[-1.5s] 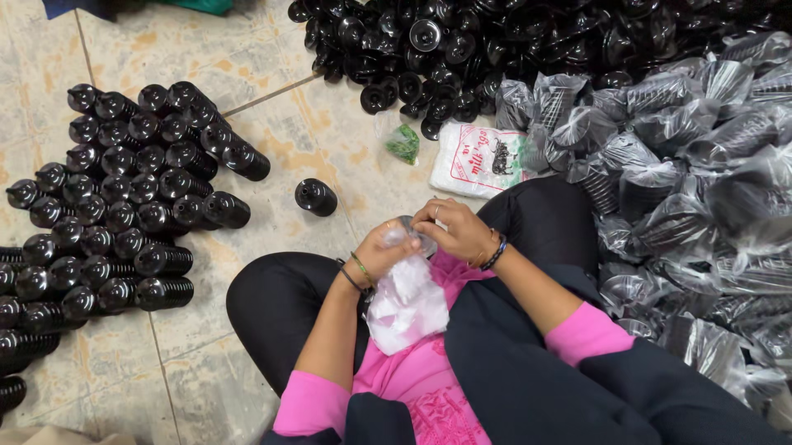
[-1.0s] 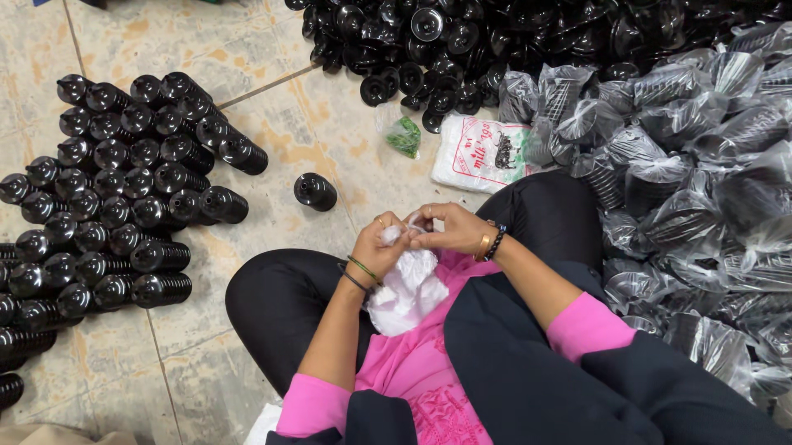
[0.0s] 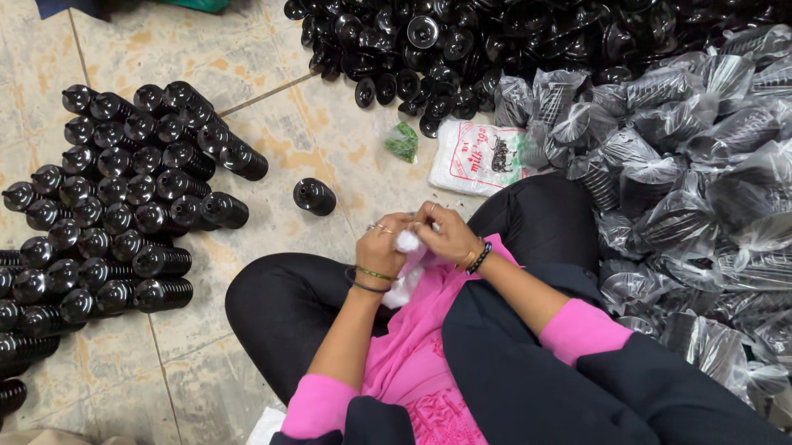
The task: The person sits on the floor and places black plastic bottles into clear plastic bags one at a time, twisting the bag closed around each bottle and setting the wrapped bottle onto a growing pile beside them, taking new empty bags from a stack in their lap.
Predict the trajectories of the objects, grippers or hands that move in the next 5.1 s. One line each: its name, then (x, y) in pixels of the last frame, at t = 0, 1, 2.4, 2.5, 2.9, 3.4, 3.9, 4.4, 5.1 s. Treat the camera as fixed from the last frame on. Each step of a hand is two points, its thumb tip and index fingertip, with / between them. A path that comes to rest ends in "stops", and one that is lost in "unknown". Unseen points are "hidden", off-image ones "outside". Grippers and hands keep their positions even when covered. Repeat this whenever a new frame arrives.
bunch of clear plastic bags: (405, 272) (408, 269) (404, 252) (410, 268) (409, 269) (403, 253) (407, 259) (405, 255) (401, 255)
black bottle in clear bag: (416, 232) (406, 228) (405, 212) (403, 216) (420, 229) (422, 226) (428, 231) (422, 223) (409, 208)
left hand: (404, 234)/(405, 226) (394, 230)/(389, 228) (388, 211)/(387, 217) (386, 212)/(387, 215) (409, 226)/(406, 222) (409, 221)/(402, 224) (411, 230)/(405, 229) (405, 222)/(402, 222) (392, 212)/(389, 217)
right hand: (416, 225)/(421, 225) (409, 240)/(398, 221) (426, 213)/(429, 212) (417, 235)/(422, 232) (420, 217)/(419, 216) (422, 225)/(424, 221) (419, 233)/(419, 230) (415, 228)/(415, 219) (420, 212)/(423, 205)

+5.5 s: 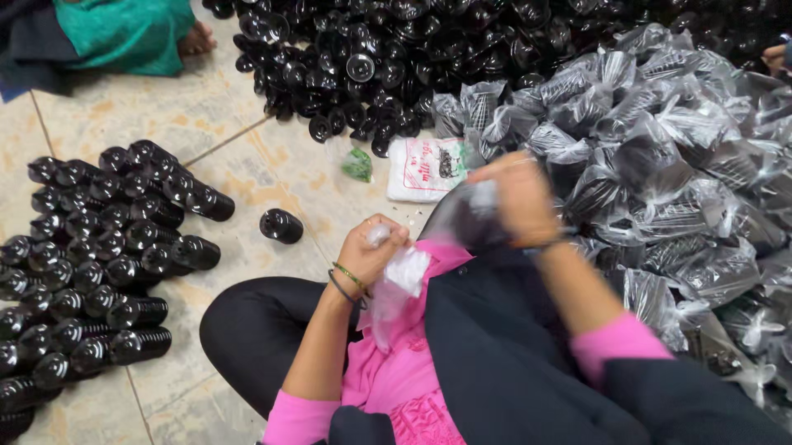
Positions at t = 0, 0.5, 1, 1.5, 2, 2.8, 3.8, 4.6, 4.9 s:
bunch of clear plastic bags: (396, 282) (230, 321) (221, 341) (276, 332) (256, 318) (221, 321) (195, 273) (243, 306) (229, 317)
black bottle in clear bag: (470, 216) (721, 235) hidden hidden hidden hidden hidden hidden hidden
black ribbed plastic bottle: hidden hidden hidden hidden hidden hidden (136, 198) (274, 206) (262, 167)
black ribbed plastic bottle: hidden hidden hidden hidden hidden hidden (115, 170) (279, 172) (296, 146)
black ribbed plastic bottle: hidden hidden hidden hidden hidden hidden (138, 215) (249, 194) (249, 194)
black ribbed plastic bottle: hidden hidden hidden hidden hidden hidden (163, 181) (308, 175) (296, 172)
black ribbed plastic bottle: (162, 258) (162, 258) (162, 258) (162, 258) (162, 258) (175, 256) (249, 278) stops
black ribbed plastic bottle: (196, 252) (196, 252) (196, 252) (196, 252) (196, 252) (200, 241) (274, 262) stops
black ribbed plastic bottle: (212, 203) (212, 203) (212, 203) (212, 203) (212, 203) (231, 205) (314, 254) stops
left hand: (403, 235)/(400, 238) (216, 281)/(210, 267) (254, 305)/(237, 301) (239, 312)/(224, 312) (223, 283)/(190, 281) (190, 279)/(179, 268) (159, 232)/(134, 212) (234, 256)/(230, 234) (292, 326)/(263, 297)
right hand: (503, 172)/(486, 178) (714, 194)/(732, 194) (298, 179)/(294, 149) (120, 176)/(122, 142) (190, 156)/(185, 137) (199, 175)/(193, 170) (97, 178)/(102, 168) (295, 178)/(286, 152) (382, 229)/(377, 184)

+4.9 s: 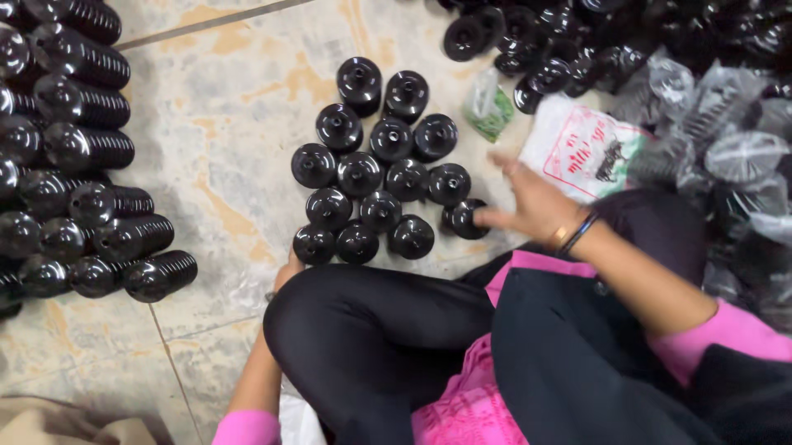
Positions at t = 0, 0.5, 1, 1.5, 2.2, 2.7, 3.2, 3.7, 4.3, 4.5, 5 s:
bunch of clear plastic bags: (262, 244) (238, 259) (421, 278) (429, 257) (433, 277) (465, 309) (393, 336) (425, 233) (467, 287) (451, 315) (458, 313)
black ribbed plastic bottle: (468, 219) (468, 219) (468, 219) (469, 214) (495, 262) (495, 262) (495, 262) (449, 216) (496, 243) (529, 302) (522, 316)
clear plastic bag: hidden hidden hidden hidden (465, 270) (488, 298) (457, 277) (431, 195) (468, 217) (494, 259) (478, 264)
black ribbed plastic bottle: (314, 244) (335, 205) stops
left hand: (328, 266)/(299, 222) (253, 200)/(238, 175) (459, 222)/(441, 218) (429, 183)/(422, 163) (450, 239)/(432, 243) (483, 254)/(476, 266) (419, 286)/(429, 269) (425, 195)/(412, 188) (444, 192)/(446, 186) (479, 246)/(479, 245) (459, 221)/(466, 226)
right hand: (482, 213)/(494, 152) (470, 237)/(486, 187) (462, 224)/(477, 182) (441, 216)/(447, 167) (489, 251)/(482, 246) (524, 242)/(517, 256) (496, 279)/(491, 275) (447, 194)/(446, 207) (484, 206)/(476, 192) (509, 212)/(500, 208) (508, 285)/(506, 277)

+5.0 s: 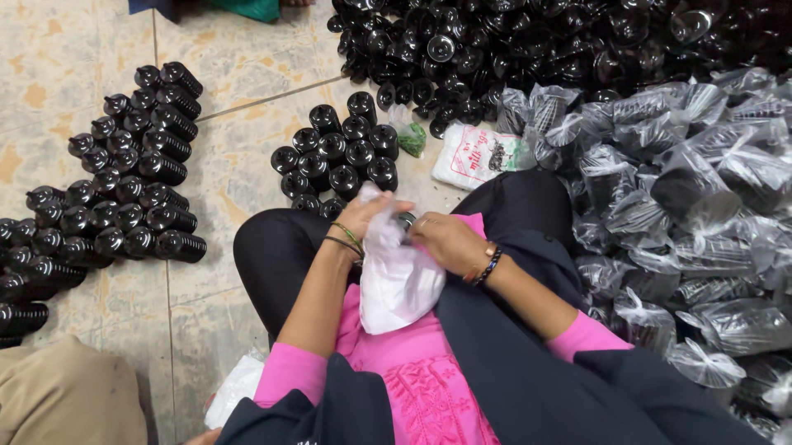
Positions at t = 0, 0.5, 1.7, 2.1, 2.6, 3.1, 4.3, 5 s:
bunch of clear plastic bags: (396, 282) (386, 292) (389, 273) (379, 266) (390, 281) (385, 268) (383, 262) (407, 259)
black ribbed plastic bottle: (406, 227) (417, 245) (416, 231) (411, 225) (419, 247) (416, 239) (397, 223) (423, 227)
clear plastic bag: (401, 227) (414, 232) (413, 230) (411, 221) (418, 244) (413, 237) (395, 222) (423, 225)
left hand: (387, 199)/(396, 206) (411, 229)/(397, 231) (394, 228)/(390, 227) (387, 223)/(374, 229) (419, 240)/(409, 240) (406, 234)/(392, 241) (383, 221)/(379, 224) (405, 225)/(396, 225)
right hand: (419, 235)/(417, 230) (411, 243)/(406, 223) (413, 238)/(412, 218) (430, 214)/(438, 215) (421, 226)/(421, 224) (420, 241)/(420, 236) (443, 208)/(447, 206) (442, 222)/(450, 223)

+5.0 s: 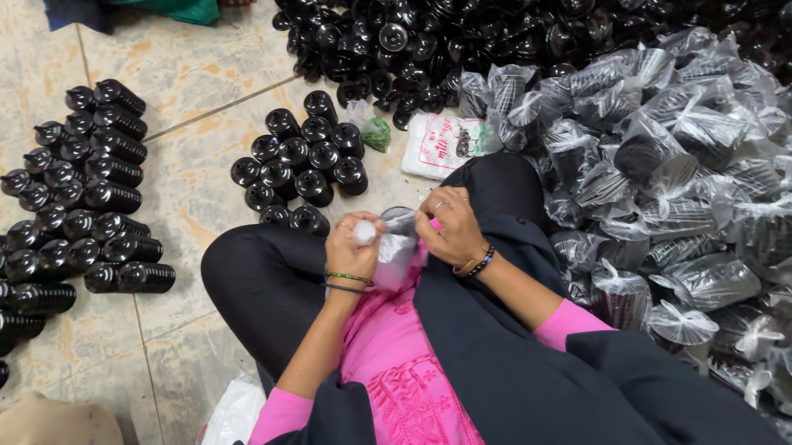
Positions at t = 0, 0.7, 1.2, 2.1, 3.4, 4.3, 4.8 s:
bunch of clear plastic bags: (389, 257) (366, 262) (336, 262) (353, 245) (376, 253) (373, 242) (374, 234)
black ribbed plastic bottle: (350, 174) (350, 174) (357, 180) hidden (381, 210) (379, 205) (376, 201)
clear plastic bag: hidden hidden hidden (361, 223) (382, 217) (376, 205) (374, 196)
left hand: (382, 222)/(373, 224) (356, 228)/(362, 225) (314, 234)/(309, 240) (343, 203)/(341, 215) (371, 203)/(361, 206) (365, 205)/(356, 204) (359, 200)/(353, 198)
right hand: (419, 216)/(427, 215) (529, 243)/(534, 222) (349, 196)/(349, 164) (369, 200)/(368, 201) (382, 180)/(393, 186) (384, 192)/(383, 195) (393, 211)/(386, 192)

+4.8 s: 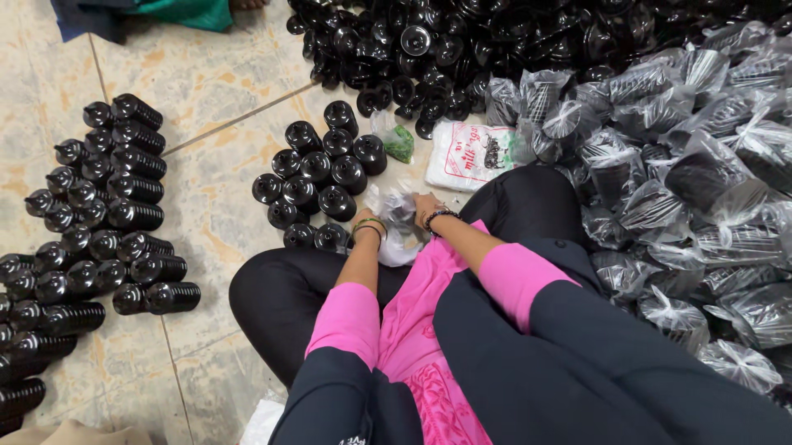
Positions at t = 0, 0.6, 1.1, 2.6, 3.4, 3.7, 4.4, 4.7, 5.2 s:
bunch of clear plastic bags: (396, 245) (357, 277) (387, 287) (393, 287) (392, 280) (386, 268) (373, 261) (371, 261) (374, 270)
black ribbed plastic bottle: (398, 211) (410, 215) (412, 240) (414, 248) (407, 247) (413, 240) (414, 252) (414, 242) (401, 222)
clear plastic bag: (396, 206) (408, 218) (408, 234) (409, 242) (401, 239) (409, 234) (411, 250) (410, 240) (401, 224)
left hand: (381, 211)/(374, 207) (370, 228)/(372, 222) (399, 227)/(403, 229) (387, 236)/(382, 235) (382, 229)/(385, 226) (400, 232)/(389, 235) (394, 238)/(384, 237) (393, 243)/(389, 239) (388, 229)/(379, 234)
right hand: (417, 222)/(409, 203) (447, 199)/(443, 199) (416, 229)/(415, 222) (403, 237)/(401, 224) (403, 243)/(408, 237) (412, 230)/(409, 220) (409, 242)/(409, 237) (409, 238)/(411, 233) (415, 225)/(420, 222)

